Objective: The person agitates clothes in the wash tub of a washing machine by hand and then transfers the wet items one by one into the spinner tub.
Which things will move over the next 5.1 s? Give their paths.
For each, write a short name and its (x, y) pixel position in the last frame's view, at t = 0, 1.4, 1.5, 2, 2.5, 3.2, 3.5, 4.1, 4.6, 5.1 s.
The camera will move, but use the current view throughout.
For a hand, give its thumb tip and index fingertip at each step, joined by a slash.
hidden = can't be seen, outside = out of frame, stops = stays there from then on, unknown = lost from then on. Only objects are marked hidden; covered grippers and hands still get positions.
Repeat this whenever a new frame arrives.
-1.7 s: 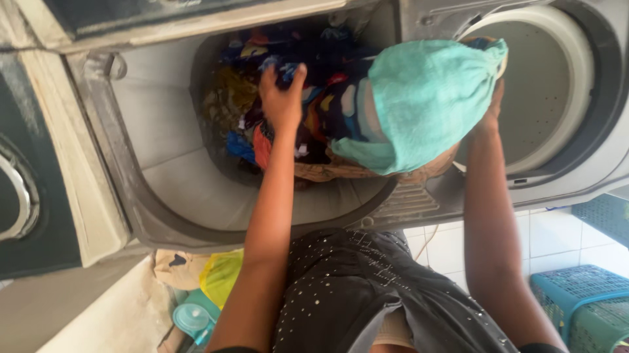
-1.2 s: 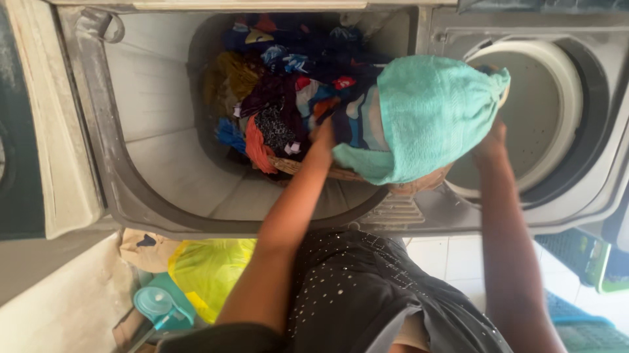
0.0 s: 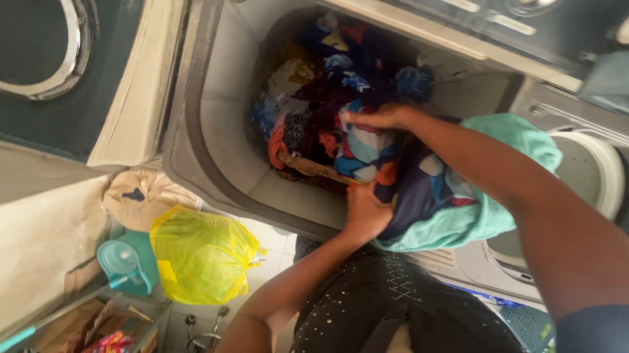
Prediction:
blue and navy printed clothes: (393, 167) (540, 149) (520, 145) (480, 143) (559, 197) (557, 153) (553, 135) (511, 130) (564, 155) (620, 186)
yellow knit cloth: hidden (548, 220) (548, 220) (438, 206) (478, 198) (512, 201) (478, 190) (478, 190) hidden hidden
tan and green clothes bunch: (319, 170) (319, 170) (319, 170) (319, 170) (319, 170) (319, 170) (319, 170) (409, 193) (568, 200) (547, 173)
left hand: (394, 193)/(386, 176) (509, 142)/(506, 138) (450, 106)/(414, 88) (402, 140)/(405, 155) (536, 169)/(541, 170) (567, 208)/(569, 199) (412, 152)/(404, 145) (402, 167)/(391, 192) outside outside
right hand: (350, 118)/(378, 136) (620, 209)/outside (623, 182)/outside (433, 108)/(470, 107) (562, 158)/(560, 153) outside (599, 154)/(624, 137) (441, 131)/(443, 121) outside outside

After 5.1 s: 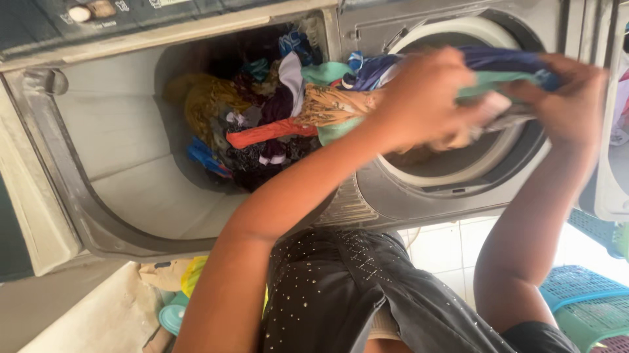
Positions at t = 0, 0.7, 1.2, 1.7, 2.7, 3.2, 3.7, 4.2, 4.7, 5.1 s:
blue and navy printed clothes: (472, 61) (407, 85) (407, 85) (407, 85) hidden hidden hidden hidden hidden hidden
tan and green clothes bunch: (364, 106) (362, 124) (478, 69) (421, 127) hidden hidden hidden (394, 115) stops
coral and purple clothes bunch: (273, 127) (273, 127) (273, 127) (273, 127) (257, 131) (267, 124) (223, 162) (218, 186) (520, 83) (427, 110)
left hand: (490, 109)/(455, 107) (326, 73)/(335, 70) (527, 92)/(514, 48) (351, 80)/(339, 62) (255, 137)/(232, 100) (268, 146)/(256, 104) (227, 179)/(213, 173) (227, 202)/(232, 199) (518, 162)/(463, 128) (394, 87)/(380, 66)
right hand: (515, 91)/(525, 68) (437, 104)/(446, 90) (432, 121)/(476, 87) (450, 133)/(452, 123) (315, 120)/(314, 95) (319, 111)/(321, 86) (314, 114)/(313, 84) (258, 269)/(259, 165) (419, 152)/(440, 127) (430, 127)/(420, 126)

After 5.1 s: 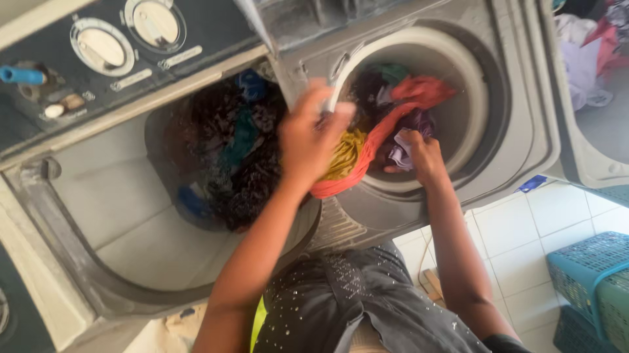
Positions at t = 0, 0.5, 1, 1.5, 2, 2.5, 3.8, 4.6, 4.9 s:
coral and purple clothes bunch: (398, 118) (409, 90) (389, 101) (389, 101) (389, 101) (389, 101) hidden hidden hidden
mustard garment: (346, 155) (326, 153) (322, 166) (361, 159) (403, 152) (386, 144) (386, 144) (386, 144) hidden
maroon patterned garment: (303, 131) (315, 122) (304, 134) (399, 120) (330, 102) (321, 107) (447, 74) (387, 105) (387, 105)
left hand: (347, 112)/(333, 92) (263, 125)/(275, 138) (262, 138)/(286, 130) (420, 139)/(433, 134) (290, 86)/(279, 71) (273, 92)/(299, 99) (444, 48)/(428, 18) (284, 129)/(277, 112) (196, 197)/(189, 190)
right hand: (406, 132)/(398, 132) (462, 119)/(452, 128) (388, 162)/(411, 115) (363, 177)/(384, 129) (416, 158)/(422, 130) (404, 170)/(432, 120) (477, 112)/(487, 78) (406, 151)/(404, 138) (358, 153)/(355, 140)

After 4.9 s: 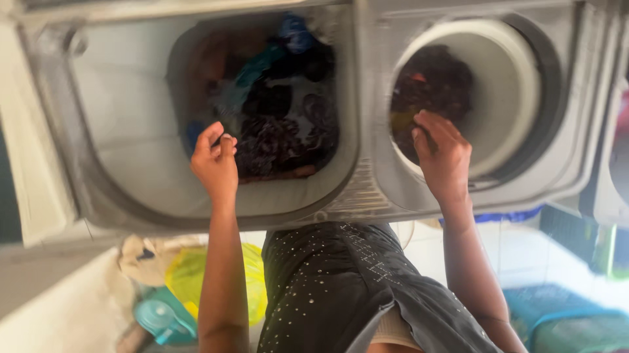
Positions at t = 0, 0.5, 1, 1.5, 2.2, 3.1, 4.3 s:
black, speckled and multicolored clothes bunch: (275, 132) (275, 132) (252, 154) (272, 162) (257, 191) (256, 209) (370, 117)
left hand: (225, 135)/(219, 126) (211, 131)/(204, 117) (242, 158)/(208, 125) (253, 186)/(254, 178) (245, 224)/(237, 189) (248, 228)/(235, 192) (304, 67)/(290, 55)
right hand: (415, 134)/(416, 119) (234, 142)/(211, 102) (250, 145)/(227, 98) (278, 180)/(290, 168) (279, 212)/(294, 183) (270, 213)/(268, 172) (448, 125)/(478, 106)

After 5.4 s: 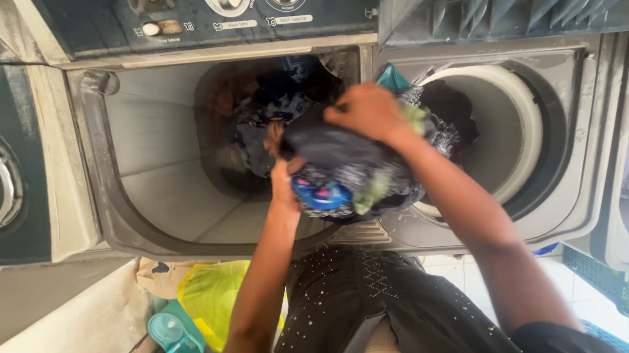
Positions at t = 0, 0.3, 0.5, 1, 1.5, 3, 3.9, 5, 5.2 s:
black, speckled and multicolored clothes bunch: (359, 162) (473, 156) (511, 159) (451, 147) (412, 136) (473, 140) (451, 130) (442, 129) (401, 145)
left hand: (288, 150)/(299, 141) (478, 185)/(475, 145) (579, 202)/(539, 173) (387, 150)/(368, 122) (370, 136)/(321, 120) (447, 124)/(441, 97) (423, 157)/(450, 121) (225, 205)/(216, 193) (164, 197)/(153, 187)
right hand: (327, 115)/(340, 108) (526, 121)/(523, 121) (573, 164)/(570, 161) (575, 129)/(574, 144) (478, 140)/(515, 122) (425, 175)/(446, 156) (425, 160)/(458, 108) (411, 153)/(429, 111) (396, 110)/(399, 94)

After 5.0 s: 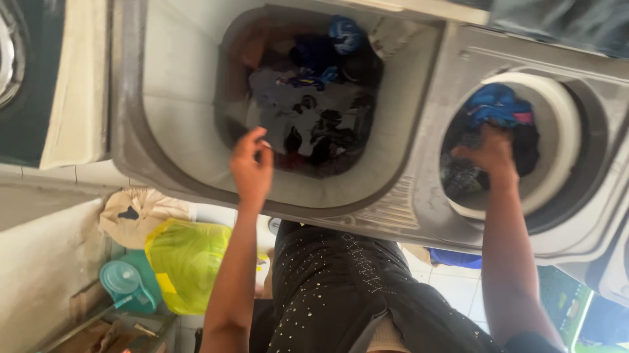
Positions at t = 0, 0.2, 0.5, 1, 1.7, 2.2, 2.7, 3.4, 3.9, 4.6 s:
black, speckled and multicolored clothes bunch: (491, 137) (467, 134) (467, 134) (467, 134) (467, 134) (467, 134) hidden hidden hidden hidden
black and navy garment: (324, 93) (324, 93) (324, 93) (324, 93) (309, 126) (306, 179) (488, 167) (516, 151) (518, 140) (565, 163)
left hand: (265, 145)/(261, 130) (202, 118)/(195, 103) (225, 77)/(223, 65) (215, 75)/(213, 66) (220, 80)/(223, 71) (266, 97)/(261, 103) (386, 89)/(404, 110) (564, 135)/(568, 107) (467, 135)/(470, 91) (507, 176)/(516, 153)
right hand: (451, 153)/(482, 116) (471, 99)/(482, 83) (313, 90)/(313, 49) (313, 107)/(315, 57) (295, 158)/(300, 156) (330, 199)/(342, 181) (496, 197)/(502, 192) (523, 182)/(528, 174) (546, 170)/(524, 185) (525, 206)/(508, 209)

